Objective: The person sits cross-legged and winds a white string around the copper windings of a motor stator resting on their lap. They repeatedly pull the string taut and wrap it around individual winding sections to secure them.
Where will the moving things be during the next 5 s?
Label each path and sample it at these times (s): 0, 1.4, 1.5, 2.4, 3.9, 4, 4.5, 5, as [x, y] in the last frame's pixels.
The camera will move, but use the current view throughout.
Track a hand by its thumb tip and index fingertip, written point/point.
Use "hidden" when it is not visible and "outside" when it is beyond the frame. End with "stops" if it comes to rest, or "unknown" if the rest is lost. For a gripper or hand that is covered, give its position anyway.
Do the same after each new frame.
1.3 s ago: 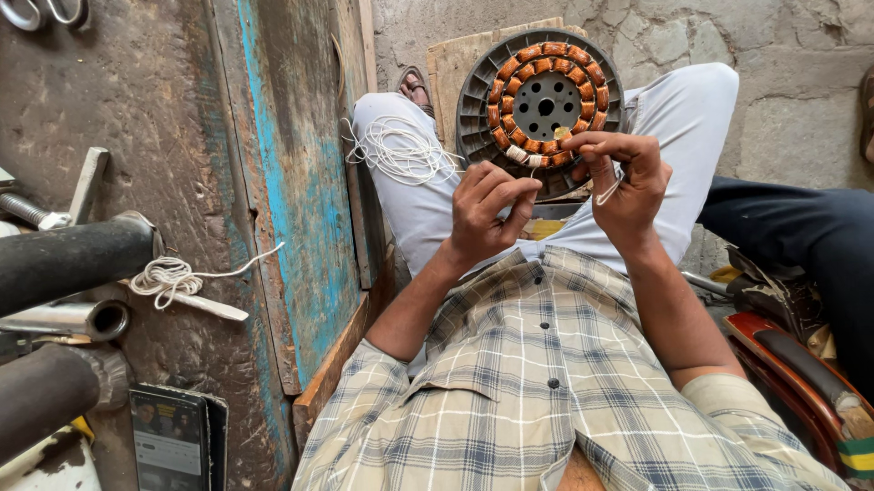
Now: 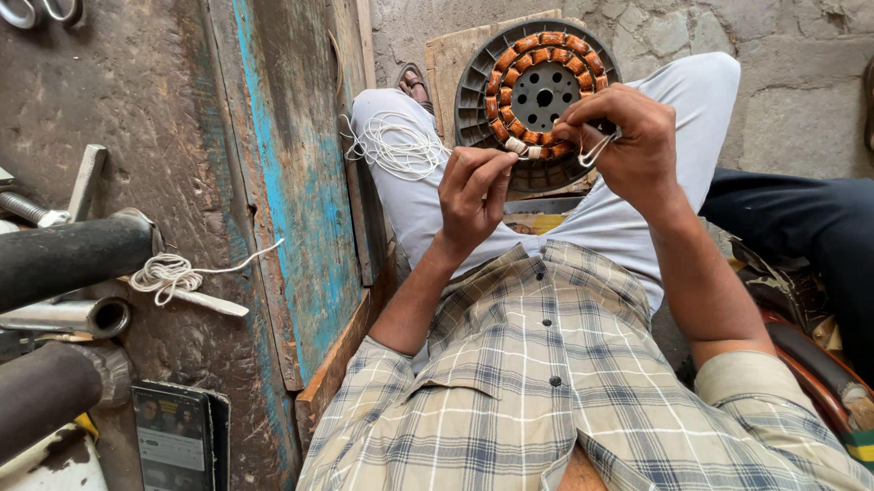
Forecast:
long white string: [404, 147] [412, 154] [409, 152] [527, 151] [531, 154] [530, 152] stops
left hand: [512, 163]/[513, 154] [541, 271]/[560, 250] [517, 230]/[542, 202] [497, 187]/[524, 186] [537, 213]/[546, 211] [530, 207]/[539, 202] [526, 199]/[535, 194] [530, 195]/[540, 194]
right hand: [550, 128]/[567, 124] [591, 281]/[578, 243] [667, 197]/[656, 205] [837, 135]/[841, 129] [696, 147]/[671, 165] outside/[861, 71] [851, 66]/[818, 79] [655, 145]/[629, 148]

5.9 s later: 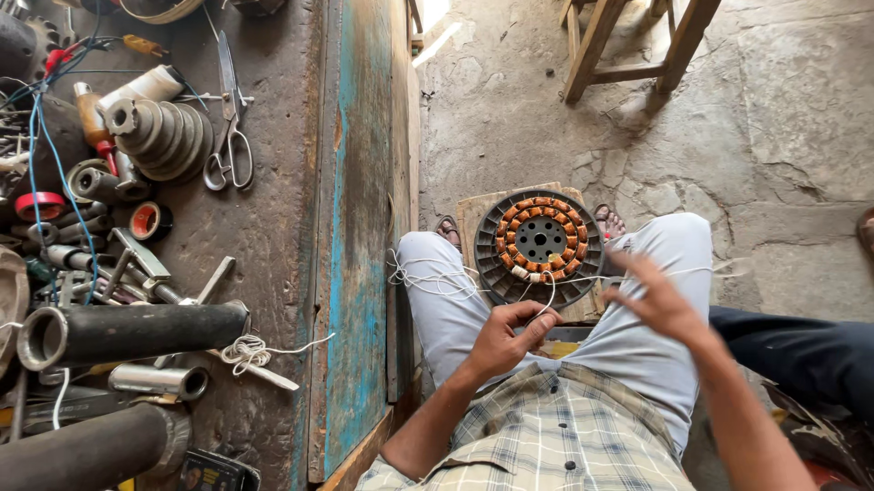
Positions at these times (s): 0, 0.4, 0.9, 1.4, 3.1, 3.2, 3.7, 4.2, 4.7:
long white string: [550, 282] [543, 282] [544, 281] [548, 281] [594, 277] [595, 278] [591, 279] [593, 281] [613, 276]
left hand: [549, 323]/[558, 322] [549, 319]/[558, 318] [541, 316]/[549, 315] [542, 317]/[549, 317] [549, 331]/[557, 328] [550, 332]/[559, 329] [545, 333]/[554, 333] [541, 334]/[553, 329] [531, 275]/[534, 253]
right hand: [603, 296]/[607, 251] [740, 223]/[770, 202] [761, 230]/[785, 230] [780, 214]/[780, 210] [782, 217]/[794, 202] [656, 264]/[680, 225] [678, 256]/[725, 215] [682, 261]/[691, 250] [545, 305]/[544, 299]

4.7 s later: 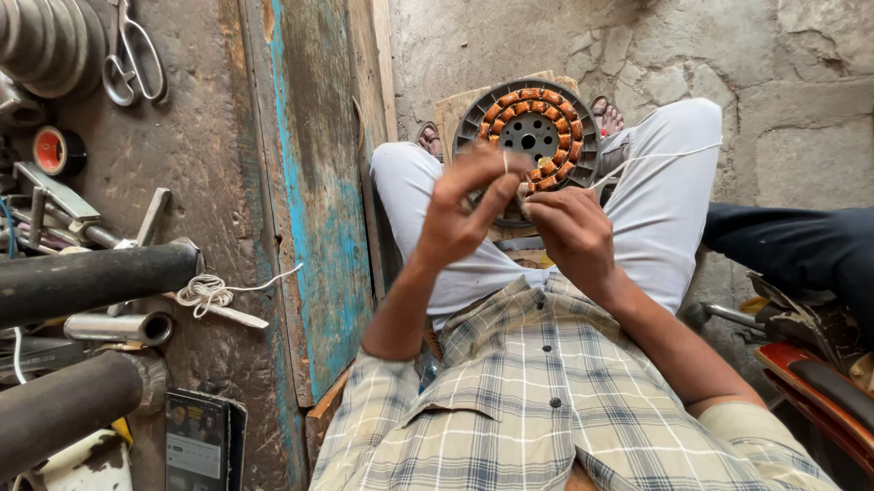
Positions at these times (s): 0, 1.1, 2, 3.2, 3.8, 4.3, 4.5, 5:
long white string: [608, 175] [547, 160] [542, 151] [591, 213] [589, 216] [582, 222] [588, 209] [547, 261]
left hand: [515, 180]/[518, 154] [537, 203]/[525, 175] [540, 205]/[532, 188] [540, 205]/[529, 190] [534, 205]/[529, 185] [527, 204]/[523, 179] [529, 203]/[532, 188] [552, 251]/[552, 237]
right hand: [532, 212]/[530, 206] [537, 178]/[545, 174] [595, 207]/[607, 168] [545, 271]/[529, 265] [581, 239]/[563, 269] [580, 224]/[558, 261] [586, 213]/[567, 250] [554, 286]/[564, 273]

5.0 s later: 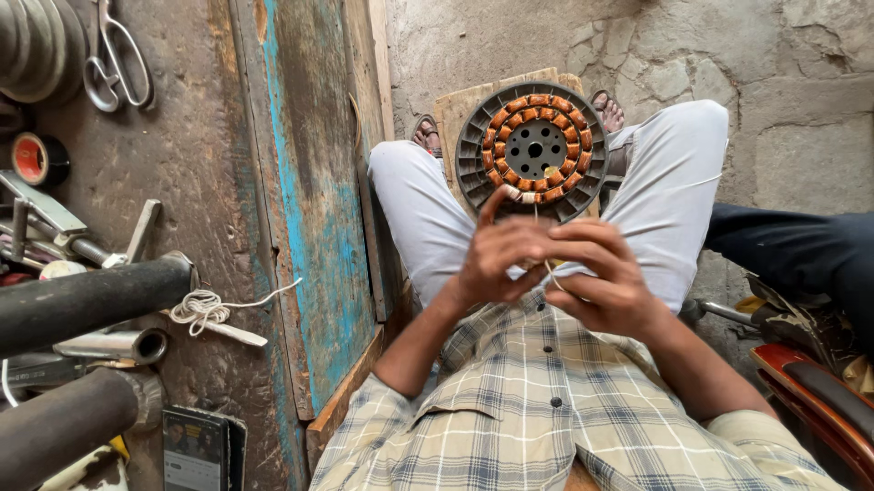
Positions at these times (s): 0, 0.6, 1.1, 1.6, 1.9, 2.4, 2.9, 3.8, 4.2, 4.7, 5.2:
long white string: [549, 269] [524, 211] [536, 251] [553, 217] [501, 181] [479, 200] [450, 185] [433, 187] [424, 193] [420, 194] [432, 189]
left hand: [554, 257]/[555, 244] [532, 257]/[534, 249] [511, 256]/[522, 247] [518, 269]/[515, 227] [359, 186]/[376, 184] [464, 218]/[473, 211] [505, 239]/[514, 214] [369, 186]/[367, 182] [511, 228]/[517, 220] [511, 228]/[499, 188] [444, 196]/[418, 164]
right hand: [557, 295]/[566, 281] [686, 194]/[685, 180] [564, 253]/[565, 240] [543, 260]/[548, 246] [643, 189]/[647, 178] [572, 218]/[573, 204] [536, 227]/[530, 215] [652, 162]/[662, 152] [548, 227]/[549, 215] [533, 226]/[537, 211] [583, 206]/[589, 194]

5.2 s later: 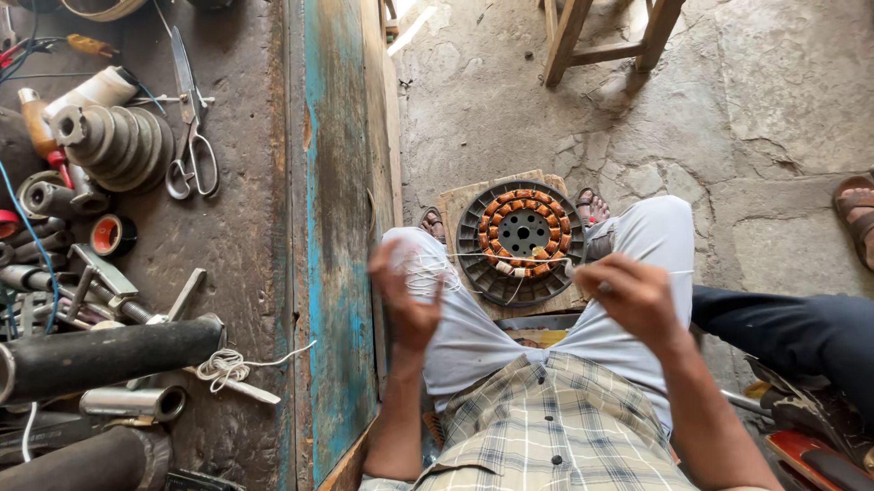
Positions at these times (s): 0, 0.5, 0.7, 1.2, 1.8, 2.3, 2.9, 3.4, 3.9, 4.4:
long white string: [437, 270] [424, 275] [417, 275] [435, 275] [438, 275] [423, 274] stops
left hand: [448, 276]/[425, 248] [376, 265]/[375, 260] [501, 322]/[487, 289] [457, 281]/[434, 255] [466, 288]/[448, 263] [395, 268]/[386, 258] [403, 265]/[389, 254] [476, 302]/[481, 291] [488, 337]/[494, 331] [516, 322]/[517, 294]
right hand: [572, 286]/[576, 275] [600, 272]/[602, 262] [548, 320]/[552, 309] [587, 289]/[592, 281] [570, 293]/[573, 285] [601, 275]/[604, 265] [592, 286]/[595, 275] [577, 300]/[575, 288] [601, 265]/[603, 253] [565, 309]/[562, 298]

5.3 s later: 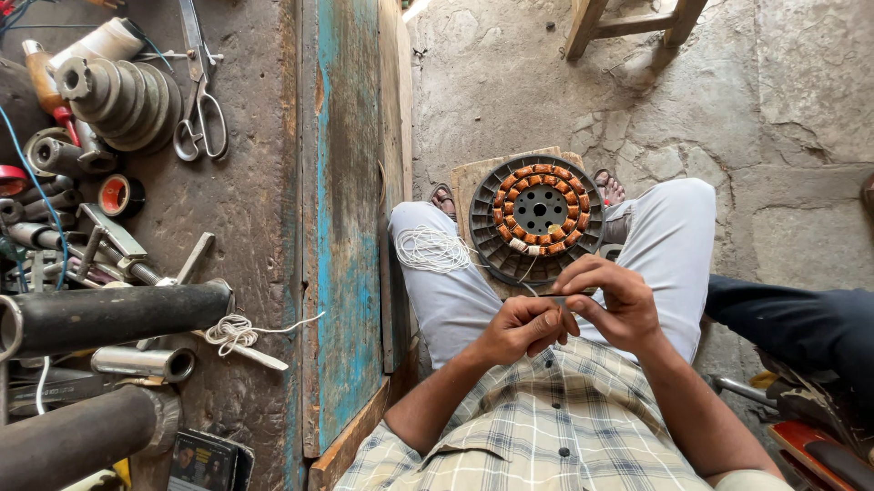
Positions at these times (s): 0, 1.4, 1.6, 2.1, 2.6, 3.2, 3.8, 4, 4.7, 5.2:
left hand: [552, 313]/[569, 331] [542, 292]/[542, 283] [532, 293]/[534, 284] [540, 281]/[535, 281] [533, 272]/[530, 273] [533, 272]/[531, 268] [522, 263]/[517, 249] stops
right hand: [567, 309]/[564, 293] [569, 288]/[574, 276] [559, 293]/[561, 283] [561, 289]/[566, 281] [565, 283]/[574, 277] [570, 270]/[579, 268] [581, 254]/[593, 256] [578, 252]/[590, 254] [577, 242]/[586, 238] [586, 238]/[592, 232]

